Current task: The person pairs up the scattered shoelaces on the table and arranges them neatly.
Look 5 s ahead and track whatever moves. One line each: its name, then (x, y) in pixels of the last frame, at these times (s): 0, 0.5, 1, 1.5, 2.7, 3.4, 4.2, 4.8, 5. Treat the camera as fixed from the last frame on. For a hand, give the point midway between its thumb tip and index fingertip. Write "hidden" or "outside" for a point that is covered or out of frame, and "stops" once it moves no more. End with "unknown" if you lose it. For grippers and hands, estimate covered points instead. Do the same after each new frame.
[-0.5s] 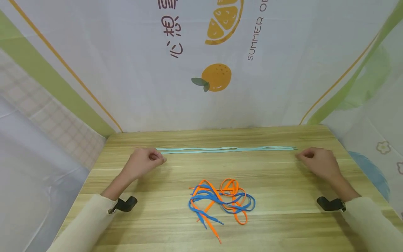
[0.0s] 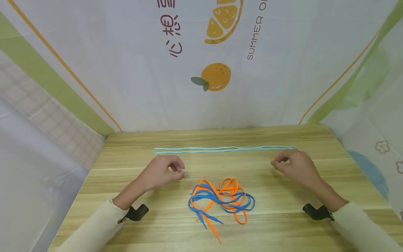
orange shoelace: (229, 187) (229, 187) (229, 187) (226, 188) (226, 181) (229, 181) (230, 175) (229, 171) (229, 169)
left hand: (181, 174) (198, 190) (210, 195) (215, 193) (209, 184) (198, 190) (182, 183) (169, 176) (163, 175)
right hand: (271, 164) (249, 178) (235, 186) (231, 187) (234, 184) (249, 181) (269, 172) (282, 170) (288, 168)

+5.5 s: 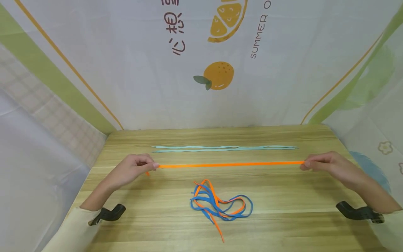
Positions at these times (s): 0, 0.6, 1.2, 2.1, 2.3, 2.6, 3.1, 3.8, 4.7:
left hand: (153, 169) (146, 166) (143, 161) (144, 162) (146, 162) (148, 163) (148, 163) (147, 165) (142, 164)
right hand: (302, 165) (314, 164) (319, 163) (312, 156) (312, 157) (311, 157) (307, 157) (303, 159) (307, 160)

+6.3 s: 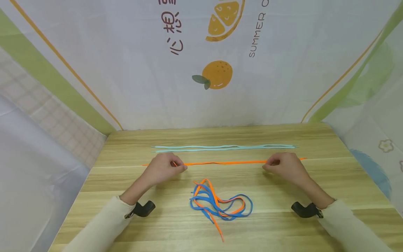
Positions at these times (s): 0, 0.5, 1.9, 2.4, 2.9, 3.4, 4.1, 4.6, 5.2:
orange shoelace: (219, 200) (219, 200) (212, 187) (214, 186) (219, 187) (223, 185) (227, 182) (229, 181) (233, 179)
left hand: (182, 169) (200, 177) (205, 186) (200, 187) (193, 190) (184, 190) (173, 191) (165, 191) (157, 189)
right hand: (262, 168) (243, 177) (211, 191) (218, 191) (236, 192) (254, 189) (272, 184) (285, 179) (301, 175)

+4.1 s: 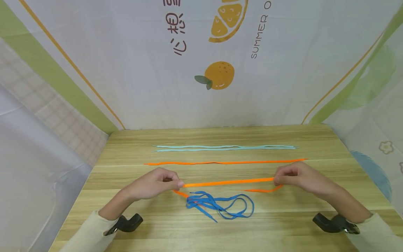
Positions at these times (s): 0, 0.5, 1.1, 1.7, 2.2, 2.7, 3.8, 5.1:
orange shoelace: (229, 182) (231, 181) (234, 179) (236, 174) (235, 172) (235, 171) (233, 166) (233, 164)
left hand: (175, 189) (167, 190) (159, 188) (153, 180) (149, 175) (144, 173) (145, 168) (146, 165)
right hand: (273, 183) (286, 179) (302, 176) (312, 174) (317, 174) (320, 173) (319, 164) (317, 161)

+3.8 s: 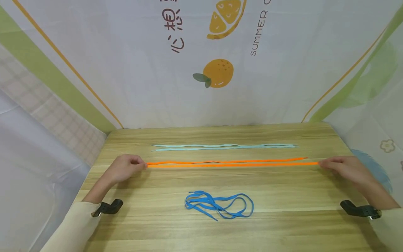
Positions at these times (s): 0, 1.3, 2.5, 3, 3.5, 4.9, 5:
left hand: (143, 167) (144, 165) (147, 164) (147, 164) (147, 164) (157, 166) (162, 168)
right hand: (320, 163) (317, 160) (313, 158) (309, 157) (309, 157) (296, 161) (290, 162)

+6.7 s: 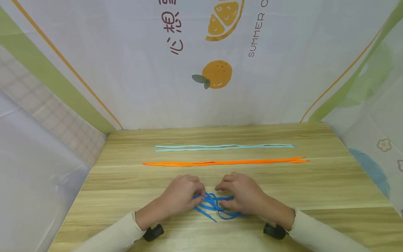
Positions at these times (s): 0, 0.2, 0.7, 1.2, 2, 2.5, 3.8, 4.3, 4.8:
blue shoelace: (212, 201) (212, 200) (213, 200) (216, 200) (219, 187) (222, 177) (228, 165) (228, 165) (231, 166)
left hand: (201, 199) (203, 200) (205, 204) (207, 208) (185, 193) (167, 183) (147, 169) (140, 168) (138, 169)
right hand: (215, 198) (213, 198) (212, 202) (218, 204) (245, 193) (267, 181) (304, 164) (312, 163) (317, 164)

